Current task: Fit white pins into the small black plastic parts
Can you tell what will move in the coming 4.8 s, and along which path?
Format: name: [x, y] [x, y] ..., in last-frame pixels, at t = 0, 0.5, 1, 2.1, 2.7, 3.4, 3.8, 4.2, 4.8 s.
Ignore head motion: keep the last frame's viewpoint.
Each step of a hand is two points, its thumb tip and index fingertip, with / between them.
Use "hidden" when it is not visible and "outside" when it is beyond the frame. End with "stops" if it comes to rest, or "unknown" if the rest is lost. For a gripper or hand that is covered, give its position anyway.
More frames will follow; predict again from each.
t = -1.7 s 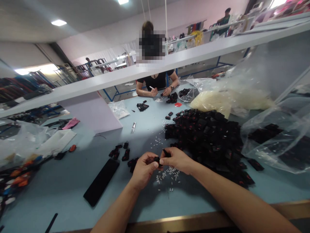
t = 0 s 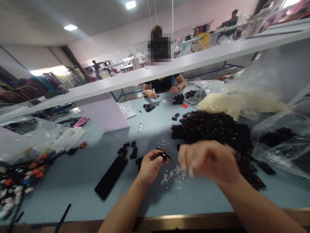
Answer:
thin black pick tool: [167, 155] [167, 154] [174, 142] [178, 147] [178, 147] [178, 150] [177, 152] [174, 156] [177, 148]
left hand: [163, 158]/[161, 154] [164, 158]/[163, 153] [160, 154]/[159, 148] [166, 159]/[164, 153] [167, 160]/[165, 155] stops
right hand: [190, 138]/[183, 154] [170, 156]/[166, 151] [174, 148]/[172, 146] [172, 150]/[174, 150] [172, 150]/[174, 151] [171, 154]/[171, 155] [170, 156]/[169, 155] [170, 158]/[167, 158] [171, 150]/[172, 151]

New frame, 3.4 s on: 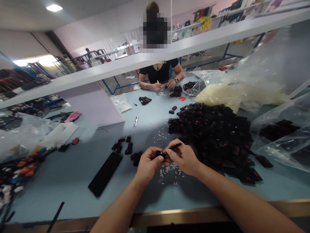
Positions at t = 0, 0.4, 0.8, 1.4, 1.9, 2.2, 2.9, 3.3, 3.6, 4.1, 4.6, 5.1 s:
thin black pick tool: [174, 146] [173, 148] [171, 152] [174, 144] [174, 144] [173, 148] [173, 145] [173, 146] [176, 143] [174, 148] [173, 149] [173, 146]
left hand: [164, 157]/[162, 152] [163, 157]/[161, 152] [163, 156]/[161, 151] [163, 157]/[162, 152] [165, 158]/[163, 153] [165, 158]/[162, 154] [164, 157]/[162, 153] [164, 157]/[162, 153] [163, 157]/[161, 153] [165, 158]/[162, 154] [163, 156]/[161, 152] [159, 154]/[156, 148]

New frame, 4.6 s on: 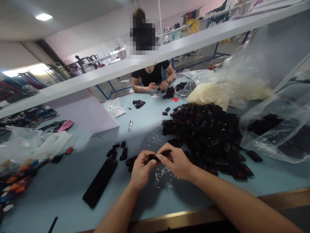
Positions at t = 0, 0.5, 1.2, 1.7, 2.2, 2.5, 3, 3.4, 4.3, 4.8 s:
thin black pick tool: [166, 152] [166, 149] [189, 129] [182, 133] [175, 143] [163, 168] [159, 171] [164, 153] [166, 149] [167, 149]
small black plastic part: hidden hidden hidden [136, 160] [137, 158] [142, 155] [145, 153] [151, 157] [152, 154] [155, 156]
left hand: [157, 160]/[155, 156] [153, 158]/[151, 152] [154, 157]/[154, 152] [133, 149]/[133, 148] [140, 160]/[139, 155] [147, 154]/[145, 148] [145, 149]/[146, 149] [149, 151]/[152, 153] [152, 156]/[153, 148] [156, 160]/[154, 151]
right hand: [159, 154]/[159, 155] [160, 151]/[158, 152] [179, 125]/[178, 127] [176, 128]/[170, 135] [166, 141]/[163, 144] [164, 166]/[160, 167] [160, 168]/[159, 166] [161, 156]/[158, 155] [157, 152]/[157, 154] [157, 153]/[158, 155]

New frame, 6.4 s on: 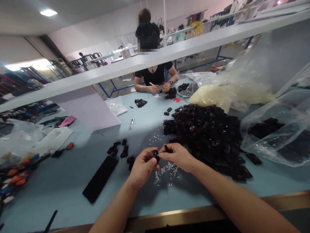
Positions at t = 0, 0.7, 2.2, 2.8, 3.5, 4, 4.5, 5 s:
thin black pick tool: [168, 149] [166, 150] [167, 148] [167, 149] [167, 148] [174, 143] [172, 145] [171, 145]
small black plastic part: [156, 155] [157, 156] [151, 151] [155, 154] stops
left hand: [157, 159]/[156, 150] [159, 159]/[158, 150] [152, 153]/[151, 146] [156, 158]/[154, 148] [157, 159]/[156, 149] [156, 157]/[153, 149] stops
right hand: [159, 155]/[159, 157] [161, 155]/[161, 158] [161, 153]/[160, 153] [158, 154]/[160, 156] [158, 151]/[162, 154] [166, 142]/[162, 147] [163, 146]/[162, 149] [162, 146]/[162, 150]

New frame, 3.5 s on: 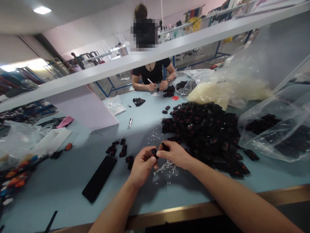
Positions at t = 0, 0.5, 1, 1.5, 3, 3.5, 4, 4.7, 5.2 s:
thin black pick tool: [165, 147] [172, 141] [170, 143] [169, 143] [169, 144] [169, 145] [174, 139] [162, 148] [186, 128]
left hand: [155, 157]/[154, 148] [154, 156]/[151, 148] [155, 157]/[152, 148] [155, 157]/[152, 149] [154, 157]/[151, 149] [155, 158]/[153, 150] [153, 155]/[151, 148] [153, 154]/[153, 148] [150, 149]/[153, 149]
right hand: [156, 150]/[161, 153] [164, 141]/[160, 145] [161, 145]/[160, 148] [160, 145]/[160, 148] [160, 146]/[159, 148] [159, 148]/[157, 151] [166, 139]/[164, 146] [154, 153]/[159, 157] [178, 124]/[175, 124]

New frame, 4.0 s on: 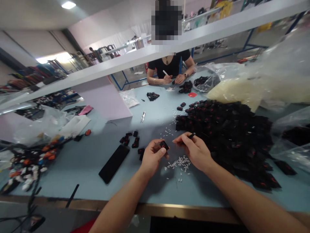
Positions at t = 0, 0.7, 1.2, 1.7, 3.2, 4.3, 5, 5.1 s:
thin black pick tool: [190, 136] [176, 144] [205, 126] [201, 129] [165, 174] [167, 164] [178, 144] [178, 143]
small black plastic part: hidden hidden hidden hidden [153, 138] [155, 141] [160, 143] [160, 143]
left hand: [166, 149]/[164, 142] [165, 148]/[165, 143] [162, 144]/[165, 144] [152, 139]/[153, 138] [153, 142]/[152, 133] [155, 143]/[155, 134] [162, 146]/[161, 140] [162, 146]/[161, 140]
right hand: [181, 136]/[178, 142] [167, 148]/[171, 153] [196, 121]/[191, 121] [191, 125]/[186, 126] [166, 172]/[166, 170] [168, 163]/[166, 160] [172, 143]/[167, 142] [172, 143]/[168, 141]

